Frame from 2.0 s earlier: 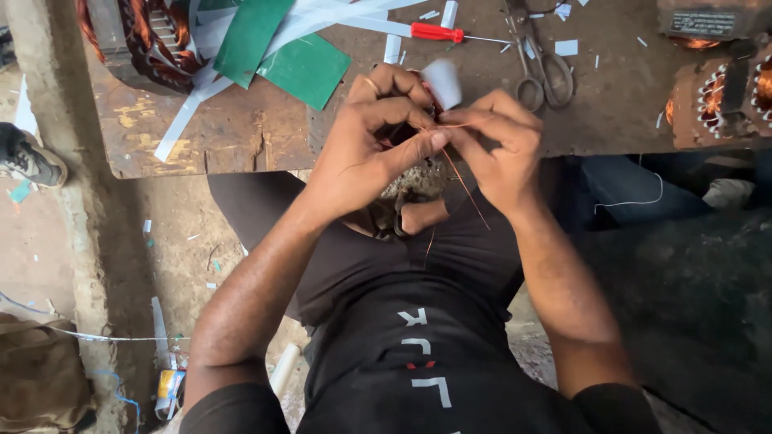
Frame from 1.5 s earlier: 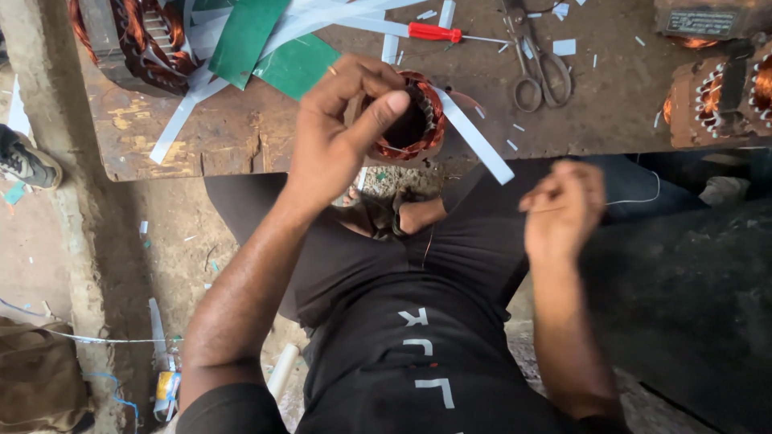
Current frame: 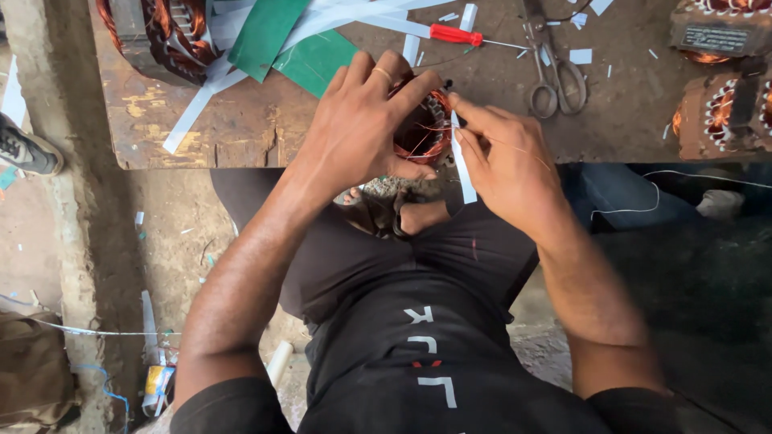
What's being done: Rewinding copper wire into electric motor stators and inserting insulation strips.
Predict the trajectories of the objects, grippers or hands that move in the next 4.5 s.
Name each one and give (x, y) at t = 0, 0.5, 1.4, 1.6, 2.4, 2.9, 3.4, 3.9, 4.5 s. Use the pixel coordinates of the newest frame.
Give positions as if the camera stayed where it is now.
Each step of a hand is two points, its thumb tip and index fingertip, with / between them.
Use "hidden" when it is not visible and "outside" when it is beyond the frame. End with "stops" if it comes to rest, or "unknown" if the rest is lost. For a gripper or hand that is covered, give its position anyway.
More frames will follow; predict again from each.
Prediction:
small stator with copper windings: (415, 123) (422, 122) (432, 121) (434, 123) (432, 126) (428, 128) (429, 124) (453, 123) (427, 115)
white insulation strip: (462, 159) (463, 144) hidden hidden hidden hidden hidden hidden hidden
left hand: (424, 182)/(434, 72) (445, 180)/(427, 67) (454, 170)/(409, 76) (461, 176)/(417, 65) (450, 189)/(433, 70) (448, 186)/(432, 75) (460, 163)/(435, 72) (480, 30)/(477, 52) (392, 141)/(359, 73)
right hand: (456, 131)/(451, 92) (462, 119)/(457, 77) (473, 111)/(463, 92) (484, 111)/(462, 88) (470, 127)/(469, 92) (472, 145)/(464, 132) (479, 148)/(465, 142) (437, 161)/(492, 72) (376, 114)/(423, 11)

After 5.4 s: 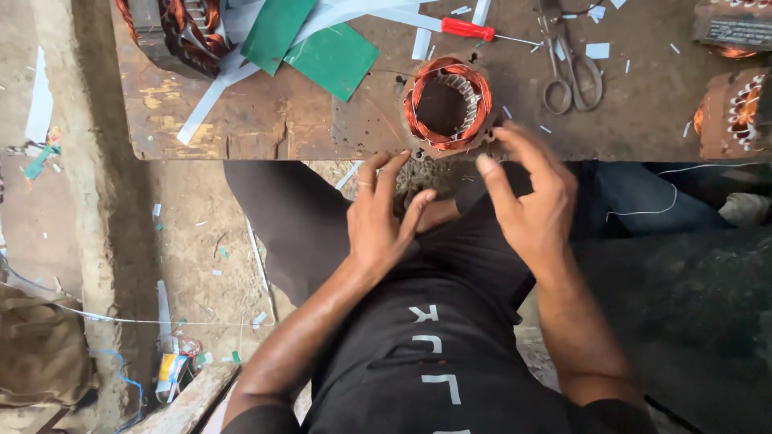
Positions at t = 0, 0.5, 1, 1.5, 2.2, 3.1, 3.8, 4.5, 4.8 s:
left hand: (432, 193)/(404, 151) (410, 157)/(395, 138) (404, 165)/(406, 159) (445, 178)/(446, 166) (435, 196)/(430, 166) (433, 164)/(443, 175) (446, 201)/(449, 202) (441, 196)/(444, 200) (435, 212)/(437, 192)
right hand: (487, 162)/(509, 127) (513, 158)/(510, 150) (475, 230)/(479, 220) (441, 228)/(445, 220) (459, 138)/(465, 124) (472, 147)/(476, 151) (449, 172)/(445, 162) (450, 197)/(454, 179) (452, 194)/(453, 185)

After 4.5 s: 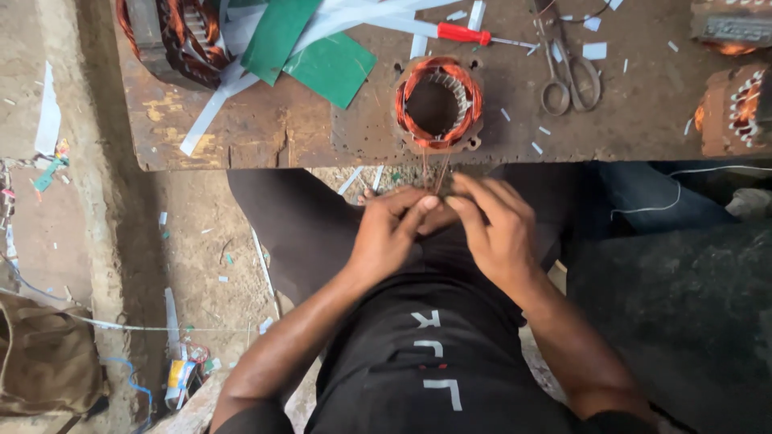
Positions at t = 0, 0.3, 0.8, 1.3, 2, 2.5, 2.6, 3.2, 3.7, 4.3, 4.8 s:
small stator with copper windings: (438, 105) (438, 105) (438, 105) (438, 105) (438, 105) (414, 126) (394, 114) stops
left hand: (436, 198)/(440, 202) (430, 214)/(432, 195) (433, 192)/(442, 176) (429, 189)/(441, 170) (424, 201)/(445, 182) (389, 202)/(395, 193) (397, 196)/(402, 183) (390, 171)/(427, 182) (433, 212)/(442, 216) (434, 208)/(444, 216) (417, 198)/(426, 180)
right hand: (445, 199)/(448, 181) (447, 196)/(448, 187) (467, 168)/(466, 165) (452, 174)/(446, 171) (489, 163)/(482, 152) (448, 197)/(440, 182) (464, 196)/(459, 180) (460, 215)/(453, 210) (436, 198)/(431, 188) (445, 210)/(439, 202) (455, 220)/(457, 213)

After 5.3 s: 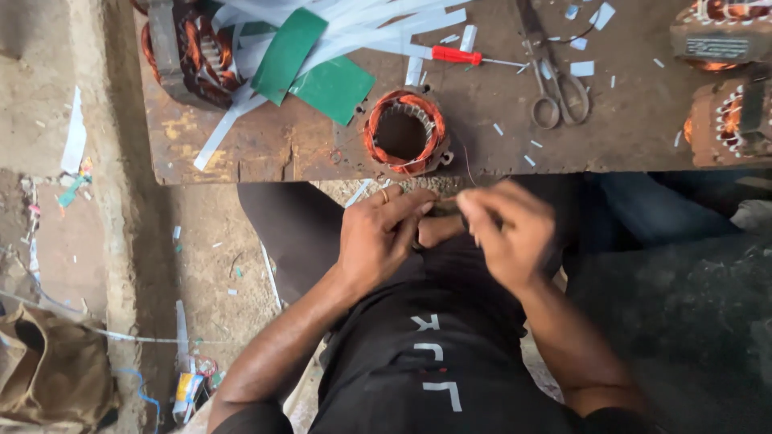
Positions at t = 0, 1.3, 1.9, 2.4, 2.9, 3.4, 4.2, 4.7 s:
left hand: (423, 207)/(430, 193) (378, 192)/(354, 157) (401, 186)/(429, 185) (434, 220)/(445, 226) (407, 196)/(434, 203) (414, 210)/(415, 188) (433, 205)/(437, 191) (414, 214)/(433, 192)
right hand: (459, 201)/(453, 196) (444, 215)/(438, 194) (466, 212)/(461, 201) (432, 209)/(421, 197) (440, 244)/(436, 241) (446, 230)/(444, 220) (464, 186)/(463, 183) (448, 220)/(445, 213)

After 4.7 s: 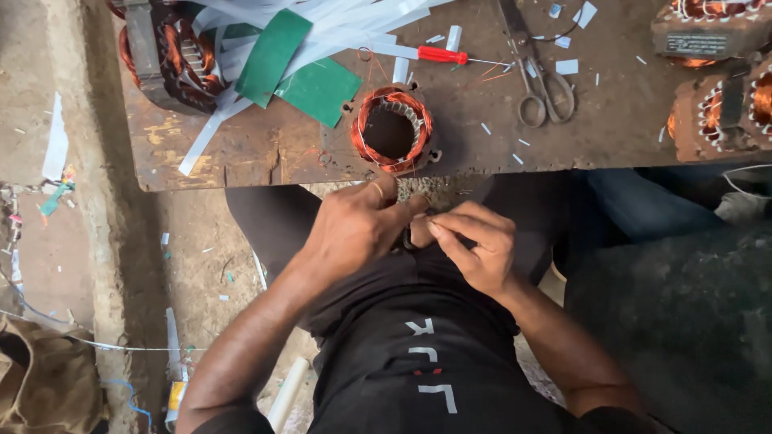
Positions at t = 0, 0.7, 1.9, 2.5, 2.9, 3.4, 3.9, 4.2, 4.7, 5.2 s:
left hand: (406, 218)/(425, 195) (372, 223)/(348, 182) (395, 189)/(419, 197) (367, 186)/(403, 184) (405, 230)/(413, 239) (374, 190)/(400, 186) (393, 226)/(392, 218) (398, 209)/(401, 193) (389, 216)/(398, 195) (377, 227)/(401, 198)
right hand: (440, 223)/(437, 216) (434, 194)/(433, 173) (426, 223)/(427, 212) (434, 246)/(427, 244) (414, 209)/(398, 200) (406, 241)/(402, 235) (402, 222)/(402, 212) (436, 232)/(438, 226) (433, 209)/(431, 201) (417, 222)/(414, 213)

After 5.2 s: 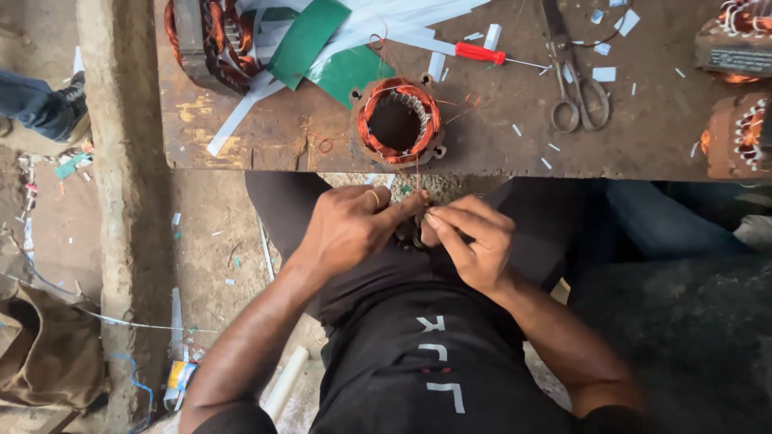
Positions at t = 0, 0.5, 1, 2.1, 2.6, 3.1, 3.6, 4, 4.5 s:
small stator with copper windings: (398, 122) (398, 122) (398, 122) (392, 127) (546, 83) hidden hidden hidden hidden
laced stator with black label: (737, 45) (737, 45) (737, 45) (737, 45) (737, 45) (737, 45) (737, 45) (768, 38) outside
left hand: (395, 219)/(422, 193) (398, 217)/(418, 197) (327, 164)/(333, 152) (320, 137)/(328, 141) (352, 156)/(343, 150) (374, 128)/(366, 128) (368, 118)/(362, 118) (370, 122)/(366, 119) (367, 131)/(361, 128)
right hand: (436, 217)/(434, 208) (466, 166)/(466, 156) (421, 192)/(416, 206) (394, 111)/(410, 84) (579, 65)/(595, 48) unknown

